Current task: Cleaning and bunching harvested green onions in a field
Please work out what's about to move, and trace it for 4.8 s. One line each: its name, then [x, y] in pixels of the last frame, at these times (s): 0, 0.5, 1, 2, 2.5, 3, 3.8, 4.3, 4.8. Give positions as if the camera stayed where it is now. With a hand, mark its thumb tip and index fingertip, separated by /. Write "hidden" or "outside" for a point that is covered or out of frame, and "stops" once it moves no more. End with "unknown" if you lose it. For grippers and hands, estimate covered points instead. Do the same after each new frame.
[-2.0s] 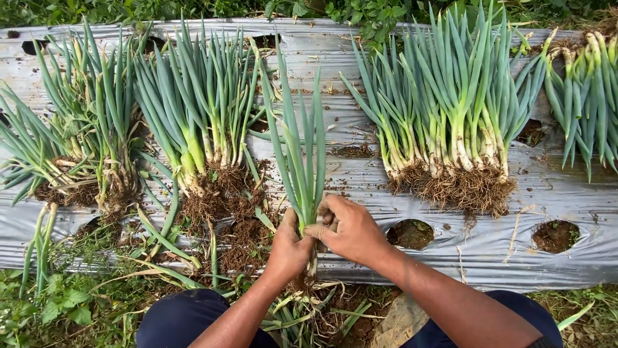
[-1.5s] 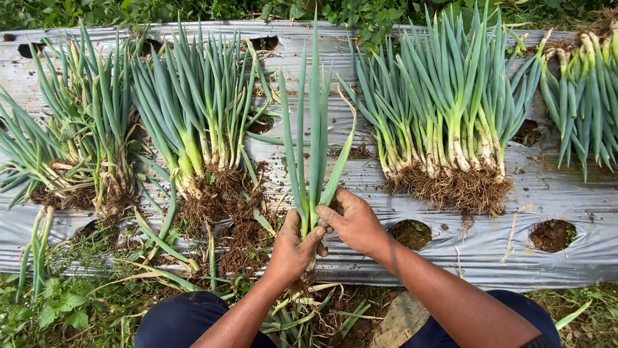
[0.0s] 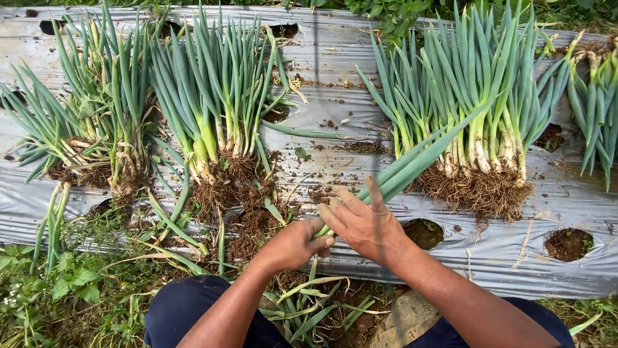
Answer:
small bunch of green onions: [372, 195] [387, 212] [402, 206] [368, 233] [369, 229] [384, 212] [297, 171] [298, 177] [307, 179]
left hand: [332, 240]/[333, 236] [306, 215]/[306, 213] [315, 262]/[310, 258] [325, 232]/[320, 195] [333, 226]/[324, 199] [330, 241]/[326, 215] [317, 204]/[324, 198] [319, 206]/[322, 198] [325, 217]/[329, 209]
right hand: [336, 217]/[320, 207] [348, 214]/[345, 210] [360, 208]/[362, 192] [336, 230]/[331, 204] [344, 225]/[336, 205] [351, 217]/[346, 217] [326, 226]/[325, 218] [320, 229]/[326, 218] [322, 233]/[324, 226]

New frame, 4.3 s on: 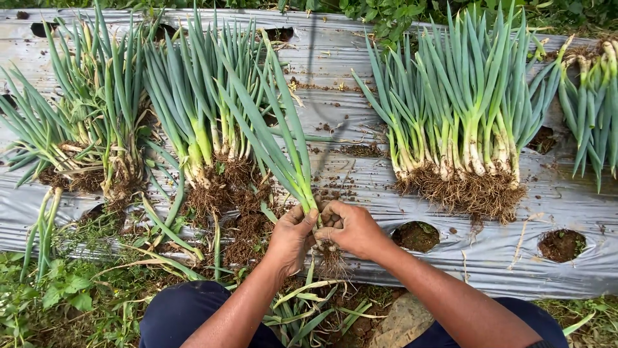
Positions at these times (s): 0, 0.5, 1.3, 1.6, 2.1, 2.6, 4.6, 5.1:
small bunch of green onions: [295, 179] [303, 181] [507, 100] [506, 100] [496, 110] [500, 111] hidden hidden
bunch of thick green onions: [238, 106] [238, 106] hidden hidden hidden hidden [230, 100] [246, 92]
left hand: [316, 208]/[319, 200] [322, 219]/[326, 211] [325, 219]/[330, 212] [328, 219]/[330, 210] [332, 224]/[334, 216] [341, 233]/[337, 218] unknown
right hand: [317, 231]/[323, 220] [319, 235]/[320, 228] [493, 120]/[511, 119] [488, 120]/[513, 110] [478, 140]/[496, 119] [479, 128]/[511, 108] [233, 138]/[257, 134] [253, 144]/[268, 141]

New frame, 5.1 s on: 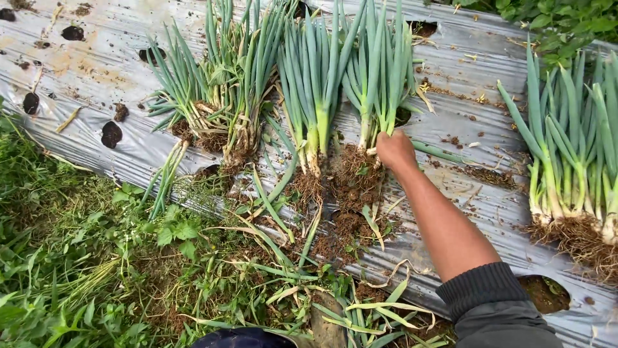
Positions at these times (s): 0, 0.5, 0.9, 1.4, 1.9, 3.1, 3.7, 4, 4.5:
clump of thin green onions with soil-covered roots: [367, 87] [446, 154] [451, 176] [437, 170] [460, 172] [455, 152] [431, 156] [431, 150] [445, 153]
bunch of thick green onions: [390, 89] [467, 157] [488, 187] [474, 178] [498, 181] [558, 174] [561, 167] [574, 171] [568, 179]
right hand: [379, 143]/[389, 143] [479, 209]/[473, 210] [519, 249]/[510, 238] [466, 244]/[478, 229] [461, 265]/[477, 229] [491, 240]/[498, 206] [494, 231]/[514, 205] [491, 231]/[506, 203] [486, 233]/[501, 203]

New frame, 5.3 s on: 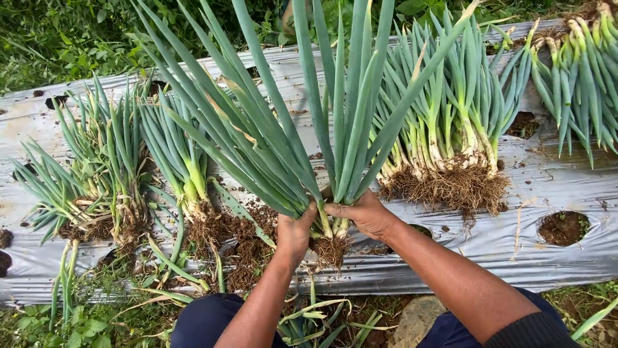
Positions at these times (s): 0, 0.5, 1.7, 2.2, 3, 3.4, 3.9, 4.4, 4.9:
clump of thin green onions with soil-covered roots: [270, 164] [270, 163] [244, 177] [211, 196] [208, 165] [328, 197] [263, 167] [230, 164] [230, 164]
bunch of thick green onions: [352, 150] [346, 153] [383, 163] [415, 180] [377, 168] [393, 161] [395, 141] [372, 150] [320, 173]
left hand: [315, 205]/[308, 190] [309, 205]/[299, 195] [290, 201]/[282, 203] [255, 197]/[261, 203] [250, 193]/[235, 186] [327, 253]/[318, 223] [284, 208]/[276, 200] [313, 187]/[299, 177] [314, 205]/[319, 195]
right hand: [321, 216]/[324, 188] [318, 212]/[328, 191] [331, 215]/[333, 200] [339, 213]/[347, 204] [339, 197]/[356, 196] [351, 185]/[363, 186] [391, 162]/[370, 155] [352, 192]/[355, 175] [336, 209]/[340, 187]

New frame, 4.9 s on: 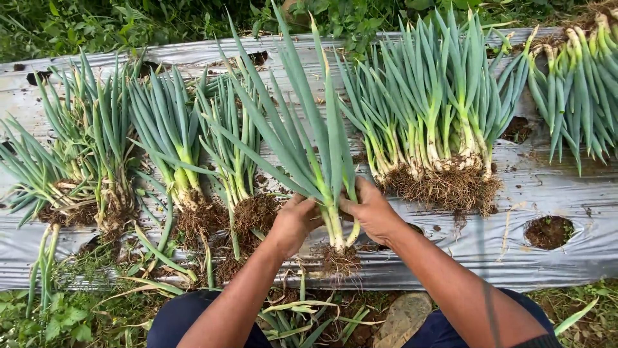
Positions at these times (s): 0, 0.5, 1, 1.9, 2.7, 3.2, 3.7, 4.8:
bunch of thick green onions: [319, 169] [300, 168] [300, 166] [288, 179] [317, 177] [305, 184] [312, 183] [304, 186]
left hand: [312, 202]/[317, 191] [314, 198]/[304, 186] [323, 204]/[311, 188] [243, 197]/[231, 179] [327, 230]/[320, 205] [322, 233]/[319, 213] [325, 236]/[319, 210] [312, 239]/[302, 213]
right hand: [334, 206]/[338, 184] [328, 200]/[331, 197] [315, 212]/[324, 201] [363, 189]/[377, 175] [330, 200]/[330, 188] [328, 210]/[322, 198] [327, 222]/[326, 208] [378, 205]/[373, 205]

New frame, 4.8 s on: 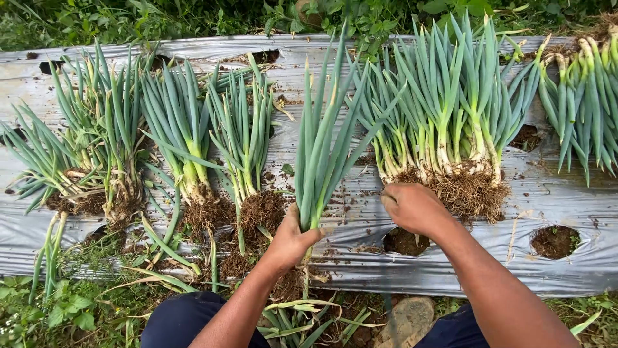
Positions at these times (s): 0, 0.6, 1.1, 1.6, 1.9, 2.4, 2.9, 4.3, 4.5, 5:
bunch of thick green onions: [314, 184] [317, 199] [309, 204] [286, 208] [289, 210] [299, 210] [285, 222] [295, 233] [300, 234] [213, 172]
left hand: [321, 236]/[310, 210] [300, 240]/[292, 221] [289, 247]/[283, 228] [249, 241]/[246, 223] [247, 242]/[247, 224] [266, 246]/[263, 225] [243, 248]/[246, 227] [242, 249]/[253, 231] [244, 254]/[255, 235] [265, 223]/[257, 197]
right hand: [387, 205]/[382, 206] [398, 183]/[390, 163] [386, 194]/[383, 192] [412, 181]/[409, 160] [390, 181]/[384, 176] [419, 171]/[411, 171] [408, 192]/[400, 174] [385, 188]/[383, 183] [400, 178]/[399, 178] [363, 228]/[349, 208]

